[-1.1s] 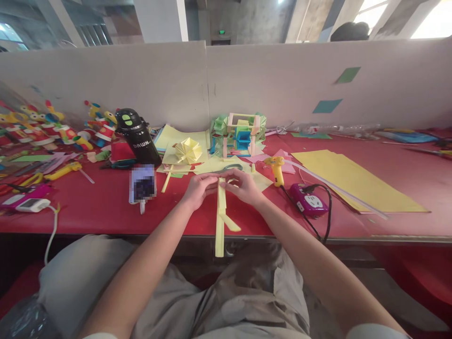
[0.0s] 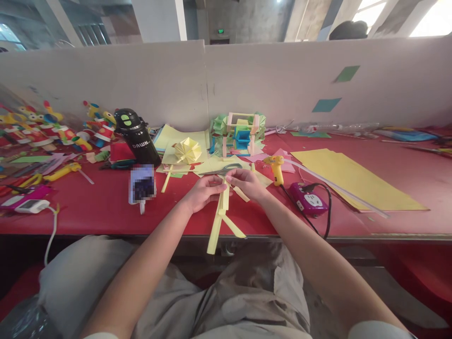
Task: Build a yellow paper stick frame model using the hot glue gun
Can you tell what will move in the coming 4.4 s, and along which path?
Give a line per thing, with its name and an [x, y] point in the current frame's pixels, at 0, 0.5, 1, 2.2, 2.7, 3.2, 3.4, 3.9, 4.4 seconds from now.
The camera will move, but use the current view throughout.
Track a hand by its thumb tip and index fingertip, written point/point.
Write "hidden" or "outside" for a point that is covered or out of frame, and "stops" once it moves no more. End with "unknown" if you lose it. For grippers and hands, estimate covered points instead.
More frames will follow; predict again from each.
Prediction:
creased yellow paper strip: [219, 213] [217, 211] [231, 180] [223, 199] [229, 201] [226, 204] [229, 205] [225, 206] [228, 197]
bent yellow paper strip: [224, 217] [220, 216] [214, 214] [206, 206] stops
left hand: [228, 185]/[225, 182] [227, 186]/[225, 184] [227, 191]/[227, 186] [231, 184]/[231, 187] [233, 184]/[235, 181] [234, 186]/[234, 183] [235, 186]/[235, 183] [240, 186]/[237, 188] [234, 182]/[231, 179]
right hand: [226, 177]/[227, 180] [229, 177]/[229, 181] [253, 155]/[252, 164] [236, 165]/[235, 171] [237, 165]/[239, 171] [239, 165]/[240, 173] [239, 165]/[241, 172] [236, 166]/[243, 176] [237, 166]/[234, 161]

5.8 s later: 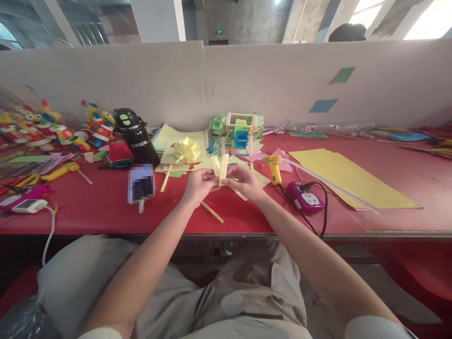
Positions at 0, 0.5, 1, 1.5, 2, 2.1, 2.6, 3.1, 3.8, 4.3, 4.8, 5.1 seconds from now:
creased yellow paper strip: [221, 170] [226, 173] [221, 172] [215, 171] [210, 184] [210, 185] [216, 172] [219, 168] [221, 171] stops
left hand: [228, 180]/[220, 175] [225, 177]/[229, 174] [220, 179]/[223, 171] [212, 172]/[215, 166] [216, 174]/[213, 159] [216, 173]/[213, 159] [220, 175]/[222, 164] [226, 179]/[227, 169] [216, 167]/[214, 158] [216, 170]/[213, 163] [215, 171]/[214, 166] [213, 170]/[211, 168]
right hand: [223, 184]/[226, 177] [227, 178]/[230, 156] [235, 165]/[231, 164] [230, 173]/[231, 173] [218, 196]/[212, 185] [217, 195]/[211, 184] [219, 187]/[218, 189] [223, 175]/[228, 184] [226, 175]/[235, 173] [226, 175]/[229, 173] stops

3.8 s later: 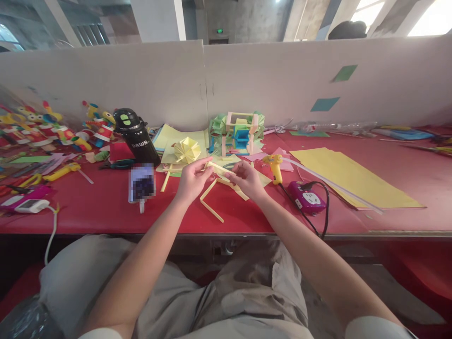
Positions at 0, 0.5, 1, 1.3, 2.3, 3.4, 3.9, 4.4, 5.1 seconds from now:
left hand: [216, 167]/[214, 158] [216, 170]/[214, 162] [215, 171]/[214, 165] [213, 170]/[211, 167] [216, 170]/[213, 169] [210, 174]/[208, 167] [203, 168]/[202, 168] [202, 174]/[198, 167] [216, 188]/[210, 185]
right hand: [226, 175]/[235, 173] [226, 175]/[229, 173] [225, 175]/[232, 177] [227, 175]/[230, 176] [235, 165]/[236, 178] [226, 172]/[223, 170] [228, 169]/[226, 168] [227, 172]/[224, 170] [237, 164]/[236, 164]

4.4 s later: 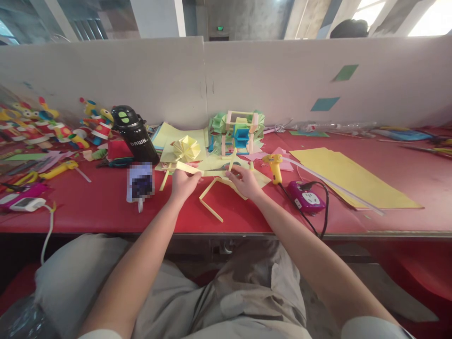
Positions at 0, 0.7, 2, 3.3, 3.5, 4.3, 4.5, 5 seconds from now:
creased yellow paper strip: [215, 173] [224, 167] [218, 196] [213, 183] [213, 183] [207, 171] [208, 171] [217, 164]
bent yellow paper strip: [201, 200] [201, 200] [209, 200] [208, 194] [208, 194] [203, 177] [204, 177] [197, 190]
left hand: [201, 173]/[197, 166] [215, 187]/[209, 184] [221, 190]/[218, 181] [214, 178]/[201, 174] [213, 176]/[199, 172] [210, 174]/[196, 171] [211, 175]/[197, 172] [204, 174]/[197, 166]
right hand: [227, 171]/[224, 169] [237, 163]/[236, 163] [223, 175]/[223, 177] [221, 178]/[221, 174] [217, 185]/[217, 178] [216, 191]/[213, 188] [216, 188]/[217, 189] [220, 181]/[221, 175]

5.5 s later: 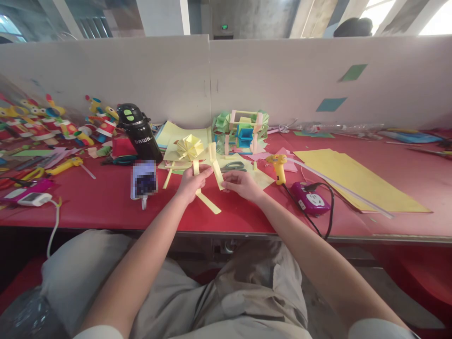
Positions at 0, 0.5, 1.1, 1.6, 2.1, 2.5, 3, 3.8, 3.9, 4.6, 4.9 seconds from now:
creased yellow paper strip: [216, 167] [215, 173] [215, 174] [212, 171] [207, 167] [207, 165] [206, 165] [205, 164] [206, 165] [211, 169] [212, 170]
left hand: [215, 169]/[210, 168] [216, 171]/[210, 168] [215, 171]/[208, 171] [211, 169]/[202, 171] [207, 166]/[198, 170] [207, 166]/[197, 171] [206, 165]/[197, 170] [206, 165]/[198, 169] [207, 166]/[199, 170] [212, 169]/[202, 173] [215, 173]/[206, 174]
right hand: [221, 184]/[223, 180] [219, 187]/[219, 185] [218, 186]/[223, 189] [219, 185]/[223, 191] [219, 183]/[222, 190] [220, 182]/[223, 189] stops

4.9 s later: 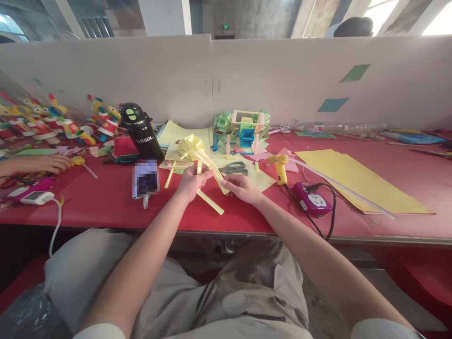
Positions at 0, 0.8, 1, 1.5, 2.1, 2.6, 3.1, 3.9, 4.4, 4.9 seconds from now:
creased yellow paper strip: [214, 169] [228, 163] [225, 167] [218, 174] [219, 176] [216, 175] [213, 179] [221, 190] [228, 193] [225, 199]
bent yellow paper strip: [199, 192] [200, 179] [201, 190] [200, 197] [201, 198] [200, 197] [200, 193] [204, 198] stops
left hand: [217, 173]/[207, 174] [204, 159]/[214, 168] [210, 164]/[214, 167] [217, 170]/[214, 170] [215, 165]/[211, 171] [217, 173]/[213, 175] [214, 170]/[208, 170] [222, 173]/[226, 178] [217, 169]/[224, 176] [225, 178]/[221, 181]
right hand: [221, 181]/[228, 190] [228, 172]/[228, 168] [225, 176]/[226, 172] [222, 184]/[221, 177] [221, 186]/[224, 188] [220, 194]/[220, 197] [235, 166]/[228, 187] [225, 176]/[226, 180] [227, 175]/[230, 178] [224, 179]/[226, 182]

